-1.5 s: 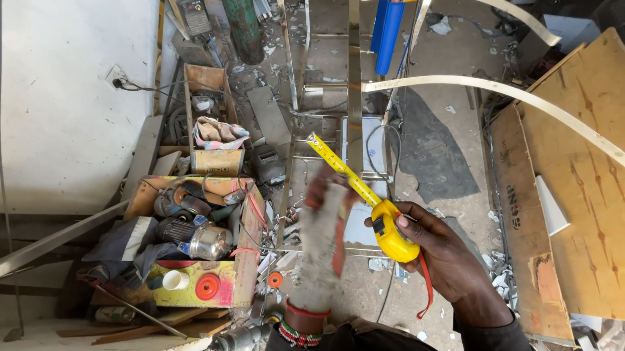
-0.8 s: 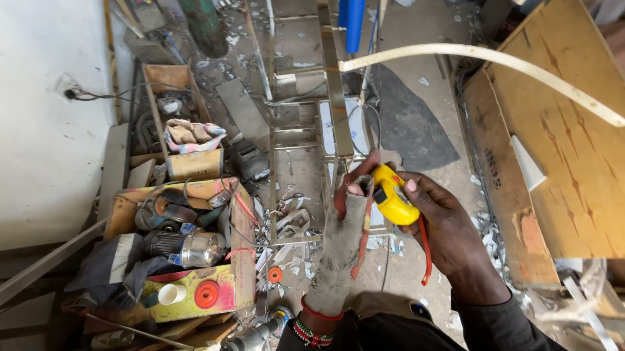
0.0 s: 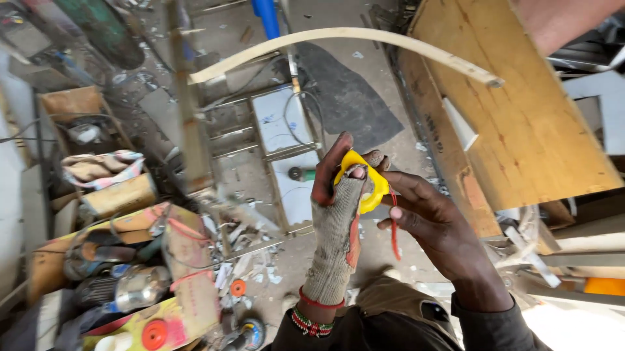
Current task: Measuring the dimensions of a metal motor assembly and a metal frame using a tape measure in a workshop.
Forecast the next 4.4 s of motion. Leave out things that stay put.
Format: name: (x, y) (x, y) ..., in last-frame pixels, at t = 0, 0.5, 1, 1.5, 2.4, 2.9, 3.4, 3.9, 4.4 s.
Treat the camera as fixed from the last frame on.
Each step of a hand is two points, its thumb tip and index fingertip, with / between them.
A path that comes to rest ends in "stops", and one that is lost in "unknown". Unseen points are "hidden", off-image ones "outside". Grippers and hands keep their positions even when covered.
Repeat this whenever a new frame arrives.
yellow tape measure: (364, 183) (507, 71) outside outside outside outside outside outside outside
left hand: (362, 171)/(343, 135) (513, 54)/(497, 33) outside outside outside outside outside outside outside
right hand: (394, 211)/(385, 175) (607, 135)/(588, 122) (588, 1)/outside outside outside outside outside outside outside

